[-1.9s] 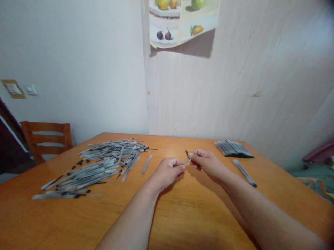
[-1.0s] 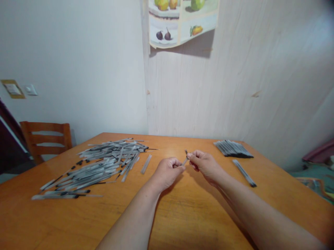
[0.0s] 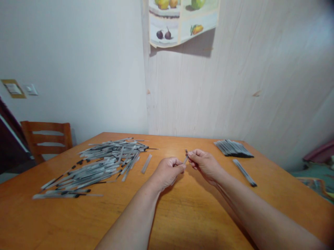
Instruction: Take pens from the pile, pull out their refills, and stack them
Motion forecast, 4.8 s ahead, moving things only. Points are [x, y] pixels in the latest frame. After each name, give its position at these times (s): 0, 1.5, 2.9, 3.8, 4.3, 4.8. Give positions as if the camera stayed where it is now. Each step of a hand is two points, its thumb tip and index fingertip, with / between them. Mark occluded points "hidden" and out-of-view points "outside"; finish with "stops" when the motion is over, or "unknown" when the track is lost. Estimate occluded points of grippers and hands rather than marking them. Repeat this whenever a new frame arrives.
translucent pen with black end: [183, 165] [170, 162] [165, 154] [169, 156] stops
left hand: [187, 166]/[184, 170] [175, 155]/[174, 161] [166, 149]/[165, 151] [170, 151]/[169, 154] stops
right hand: [188, 153]/[191, 159] [203, 159]/[203, 158] [179, 171]/[180, 172] [179, 166]/[181, 169] [180, 167]/[182, 171] [179, 166]/[180, 169]

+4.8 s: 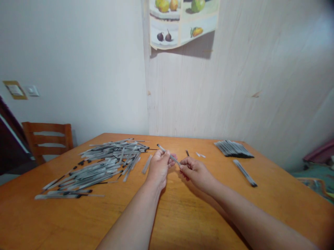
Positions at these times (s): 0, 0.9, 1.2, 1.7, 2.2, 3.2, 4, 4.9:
translucent pen with black end: [170, 156] [181, 161] [186, 163] [220, 148] [250, 167] [245, 169] [243, 166] [247, 173]
translucent pen barrel: [148, 165] [148, 165] [148, 165] [148, 165] [148, 165] [148, 165] [148, 165] [150, 158]
left hand: [170, 150]/[169, 153] [182, 164]/[185, 162] [184, 165]/[187, 164] [183, 163]/[183, 154] [182, 163]/[181, 157] [182, 163]/[181, 158] [181, 164]/[181, 160] [151, 164]/[149, 162]
right hand: [180, 166]/[181, 170] [191, 158]/[190, 164] [192, 165]/[194, 172] [234, 160]/[235, 165] [259, 175]/[261, 181] [247, 176]/[253, 180] [244, 167]/[250, 172] [201, 166]/[202, 169]

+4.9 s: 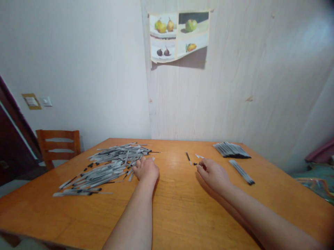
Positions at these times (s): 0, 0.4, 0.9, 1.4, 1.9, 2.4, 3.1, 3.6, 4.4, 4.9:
translucent pen barrel: [153, 160] [153, 160] [160, 164] [179, 167] [180, 162] [176, 164] [175, 165] [175, 165] [174, 165] [170, 157]
black ink refill: [188, 157] [188, 157] [188, 157] [188, 157] [188, 157] [188, 157] [188, 157] [185, 158] [180, 162] [178, 155]
left hand: [154, 165]/[152, 164] [155, 165]/[153, 165] [156, 167]/[157, 164] [184, 172]/[184, 168] [183, 160]/[183, 162] [176, 158]/[176, 162] [177, 158]/[176, 163] [177, 158]/[176, 163] [175, 157]/[176, 161] [168, 152]/[170, 152]
right hand: [200, 166]/[200, 169] [198, 170]/[199, 174] [198, 171]/[198, 175] [192, 173]/[190, 171] [193, 170]/[192, 168] [198, 165]/[195, 164] [187, 161]/[188, 160] [186, 161]/[189, 162] [184, 165]/[184, 169] [182, 156]/[183, 155]

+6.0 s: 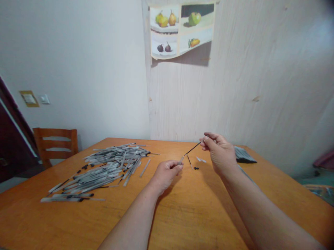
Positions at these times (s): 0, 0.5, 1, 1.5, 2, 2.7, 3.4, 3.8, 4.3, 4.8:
translucent pen barrel: [178, 165] [180, 168] [179, 171] [177, 174] [177, 173] [176, 174] [177, 175] [178, 175] [181, 172] [181, 171]
black ink refill: [193, 149] [189, 155] [184, 159] hidden hidden hidden hidden hidden hidden hidden
small black end cap: [197, 168] [197, 168] [197, 168] [197, 168] [197, 168] [198, 167] [200, 159] [190, 158] [188, 160] [187, 161]
left hand: [184, 167]/[184, 166] [186, 169]/[186, 170] [186, 168]/[186, 172] [185, 167]/[185, 169] [185, 167]/[185, 169] [185, 168]/[184, 172] [185, 169]/[185, 174] stops
right hand: [204, 137]/[205, 135] [196, 144]/[200, 141] [186, 154]/[188, 156] [185, 156]/[184, 160] [195, 150]/[194, 154] [199, 171]/[196, 170] [202, 163]/[202, 165] [192, 159]/[190, 158] [190, 161]/[189, 159] [189, 162]/[188, 160]

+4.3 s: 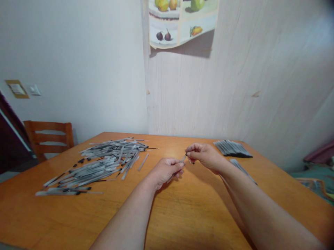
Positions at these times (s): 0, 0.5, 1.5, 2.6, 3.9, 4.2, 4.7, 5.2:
right hand: [188, 155]/[187, 153] [188, 156]/[187, 154] [186, 156]/[189, 161] [186, 155]/[190, 160] [187, 151]/[191, 161] [187, 157]/[190, 160] [185, 152]/[189, 158] [185, 150]/[190, 156]

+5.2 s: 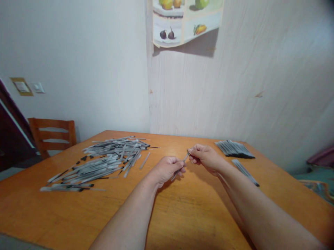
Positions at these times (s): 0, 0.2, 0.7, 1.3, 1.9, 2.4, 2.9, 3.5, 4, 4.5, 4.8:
translucent pen barrel: [182, 165] [182, 164] [182, 163] [172, 159] [172, 159] [166, 153] [159, 148] [163, 151] stops
small black end cap: [189, 153] [189, 153] [188, 153] [173, 143] [173, 144] [161, 139] [148, 138] [151, 139] [154, 140] stops
clear plastic pen tip: hidden hidden hidden [198, 153] [198, 153] [195, 150] [176, 160] stops
left hand: [187, 163]/[185, 168] [188, 163]/[184, 168] [187, 163]/[184, 168] [175, 154]/[175, 156] [176, 155]/[175, 157] [169, 149]/[168, 150] [161, 144]/[159, 146] [164, 145]/[162, 148] [166, 146]/[165, 149] stops
right hand: [188, 149]/[192, 155] [187, 149]/[192, 155] [187, 149]/[191, 155] [208, 153]/[206, 151] [204, 156]/[205, 157] [196, 152]/[195, 156] [176, 161]/[179, 166] [174, 161]/[176, 166] stops

